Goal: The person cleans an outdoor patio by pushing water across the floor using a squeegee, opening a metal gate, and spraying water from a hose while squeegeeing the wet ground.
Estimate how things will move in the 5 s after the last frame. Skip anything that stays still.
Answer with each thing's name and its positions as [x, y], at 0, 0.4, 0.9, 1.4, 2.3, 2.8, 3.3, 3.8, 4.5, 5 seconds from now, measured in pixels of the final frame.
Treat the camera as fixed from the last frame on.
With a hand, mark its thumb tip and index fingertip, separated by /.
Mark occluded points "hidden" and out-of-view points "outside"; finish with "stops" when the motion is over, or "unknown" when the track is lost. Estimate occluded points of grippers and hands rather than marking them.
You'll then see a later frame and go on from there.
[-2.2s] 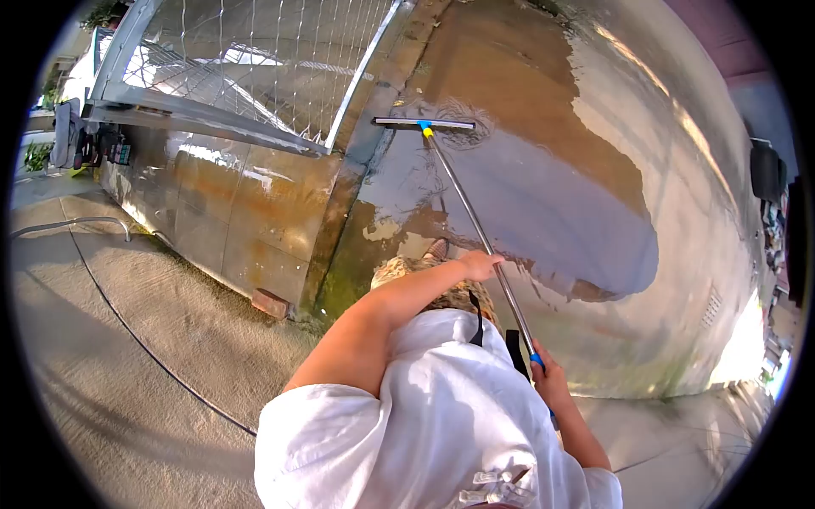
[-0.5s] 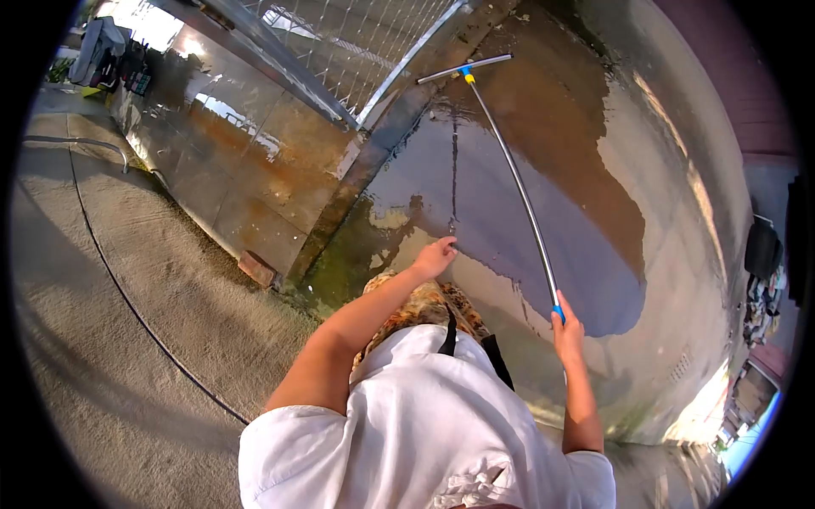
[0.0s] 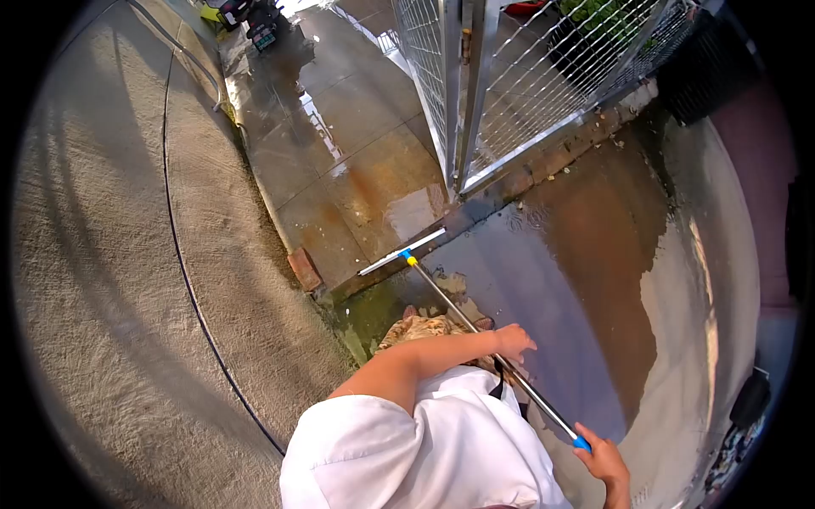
long-handled floor squeegee with blue grip: [481, 336] [353, 258] [372, 141] [338, 47] outside outside outside outside outside outside
metal wire-mesh gate panel: [427, 83] [427, 83] [427, 83] [427, 83] [427, 83] [427, 83] [420, 83] [316, 120] [298, 229] [354, 290]
left hand: [520, 362]/[536, 348] [400, 267]/[402, 251] [313, 216]/[314, 212] [271, 144]/[273, 145] outside outside outside outside outside outside
right hand: [576, 454]/[581, 426] [468, 374]/[473, 339] [421, 217]/[428, 199] [349, 72]/[363, 71] outside outside outside outside [207, 54]/[192, 58] [215, 72]/[190, 81]

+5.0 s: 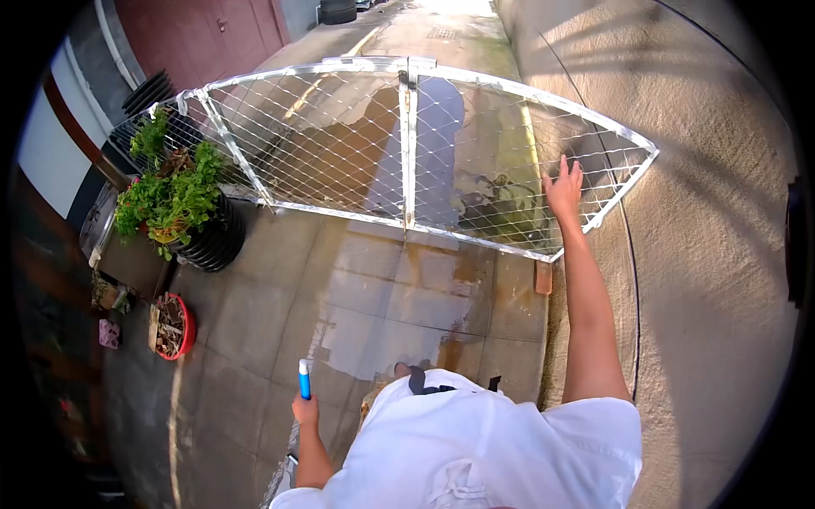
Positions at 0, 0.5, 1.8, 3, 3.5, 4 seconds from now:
long-handled floor squeegee with blue grip: [303, 414] [292, 345] [239, 331] [156, 407] [114, 428] [128, 483]
metal wire-mesh gate panel: [516, 165] [499, 140] [403, 131] hidden hidden hidden
left hand: [313, 393]/[307, 394] [301, 322]/[295, 326] [237, 288]/[232, 291] [170, 389]/[169, 389] [127, 411]/[126, 414] [191, 490]/[198, 493]
right hand: [546, 176]/[564, 156] [557, 111]/[575, 109] [359, 62]/[358, 46] [117, 357]/[118, 363] [102, 387]/[101, 389] [121, 458]/[120, 459]

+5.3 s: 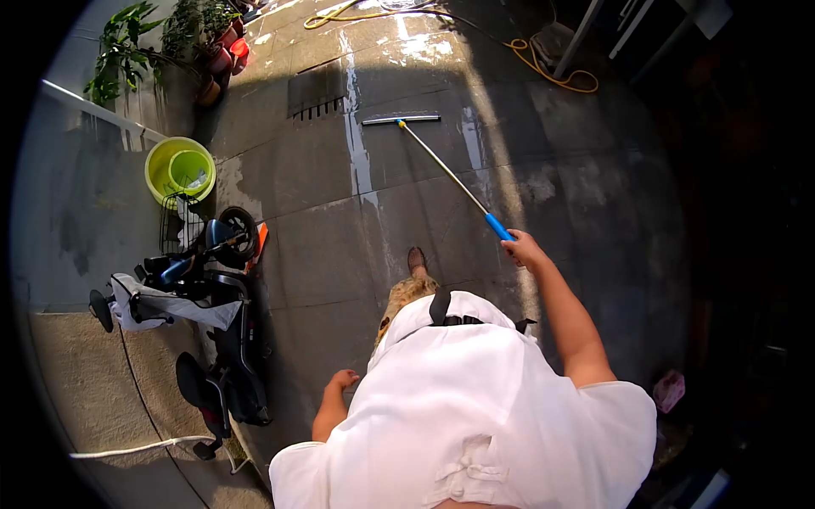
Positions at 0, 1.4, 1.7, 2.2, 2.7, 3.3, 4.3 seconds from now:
long-handled floor squeegee with blue grip: [450, 174] outside outside outside outside outside outside
left hand: [361, 376]/[356, 371] [325, 19]/[324, 22] outside outside outside outside outside
right hand: [502, 240]/[502, 232] outside outside outside outside outside outside

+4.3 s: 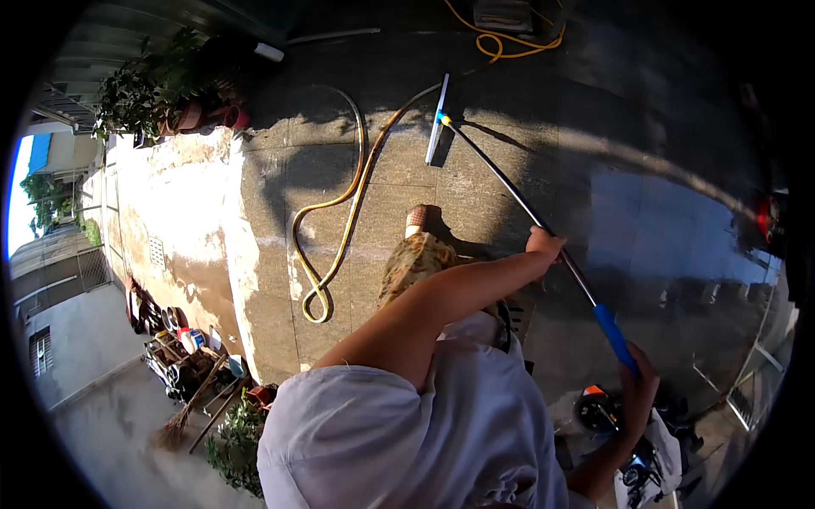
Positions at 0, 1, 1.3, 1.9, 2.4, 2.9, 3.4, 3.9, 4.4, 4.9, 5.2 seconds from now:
long-handled floor squeegee with blue grip: [528, 210] [359, 80] [368, 90] [375, 92] [357, 110] [342, 86] [560, 184] [609, 271] [656, 157] [642, 254] [683, 244]
long yellow garden hose: [365, 176] [365, 176] [378, 155] [381, 143] [336, 138] [336, 130] [361, 198] [428, 202] [522, 138] [609, 139] [657, 163]
left hand: [565, 237]/[547, 236] [339, 135]/[337, 139] [360, 136]/[355, 138] [362, 138]/[359, 140] [299, 132]/[294, 141] [288, 133]/[286, 138] [422, 119]/[416, 125] [565, 106]/[551, 110] [631, 62]/[624, 62] [651, 111]/[645, 112] [689, 143]/[683, 144]
right hand: [624, 366]/[629, 347] [406, 129]/[409, 113] [398, 123]/[405, 118] [417, 125]/[415, 111] [442, 160]/[435, 138] [397, 113]/[393, 98] [592, 315]/[602, 298] [576, 391]/[588, 383] [652, 222]/[658, 210] [627, 366]/[635, 356] [673, 312]/[678, 298]

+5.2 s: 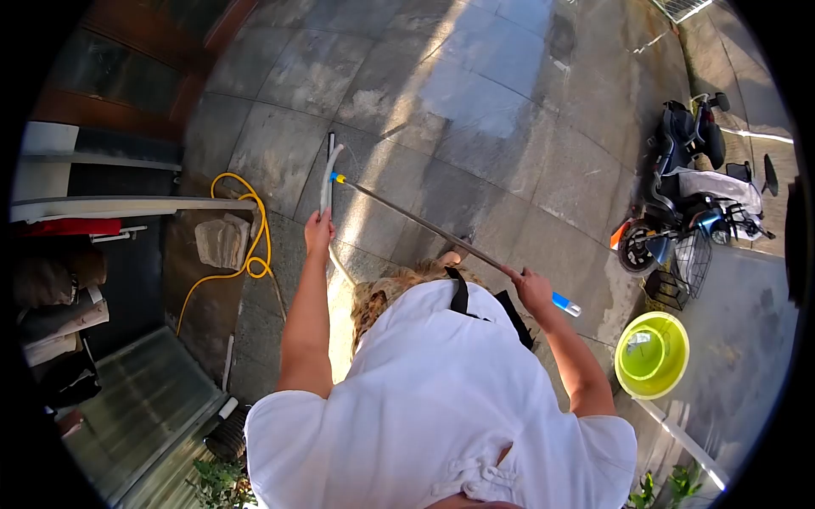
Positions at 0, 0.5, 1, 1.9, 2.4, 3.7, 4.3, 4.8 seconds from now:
long-handled floor squeegee with blue grip: [448, 237] [526, 172] [626, 167] [617, 100] [655, 121] [655, 55] [668, 94] [668, 53]
long yellow garden hose: [346, 275] [427, 179] [455, 120] [537, 105] [579, 57] [605, 28] [627, 21] [633, 19]
left hand: [328, 210]/[331, 219] [415, 113]/[412, 119] [450, 60]/[451, 76] [525, 57]/[525, 68] [570, 10]/[566, 18] [598, 3]/[594, 9] [625, 6]/[623, 10] [635, 8]/[632, 13]
right hand: [518, 282]/[506, 267] [587, 229]/[580, 215] [671, 239]/[669, 227] [659, 145]/[654, 137] [700, 174]/[697, 166] [679, 87]/[677, 84] [703, 128]/[701, 127] [676, 68]/[675, 69]

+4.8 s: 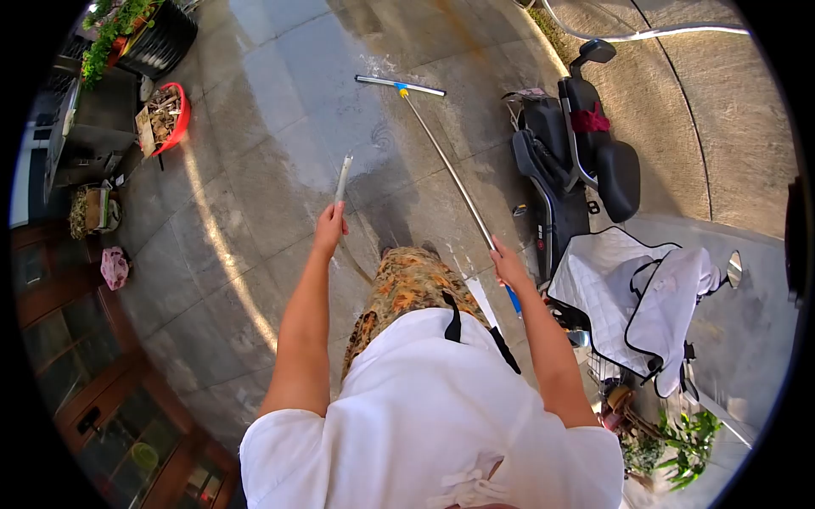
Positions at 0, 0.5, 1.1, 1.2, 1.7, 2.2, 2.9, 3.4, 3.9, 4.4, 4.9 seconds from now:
long-handled floor squeegee with blue grip: [463, 191] [466, 228] [398, 72] [396, 71] [320, 60] [243, 68] [224, 83] [248, 47] [236, 62] [278, 5] outside
long yellow garden hose: [360, 270] [331, 271] [319, 198] [330, 209] [315, 275] [281, 280] [292, 218] [254, 216] [227, 206] [220, 179] [197, 187]
left hand: [342, 204]/[347, 211] [305, 209]/[312, 218] [275, 120]/[273, 123] [275, 126]/[269, 129] [255, 121]/[254, 133] [223, 142]/[212, 147] [215, 77]/[214, 86] [197, 75]/[206, 81] [192, 103]/[207, 108] [195, 77]/[207, 86] [198, 66]/[211, 74]
right hand: [492, 254]/[493, 237] [525, 310]/[523, 291] [462, 99]/[452, 88] [468, 89]/[458, 81] [391, 37]/[381, 38] [293, 19]/[285, 25] [255, 19]/[246, 33] outside [282, 5]/[273, 12] outside outside

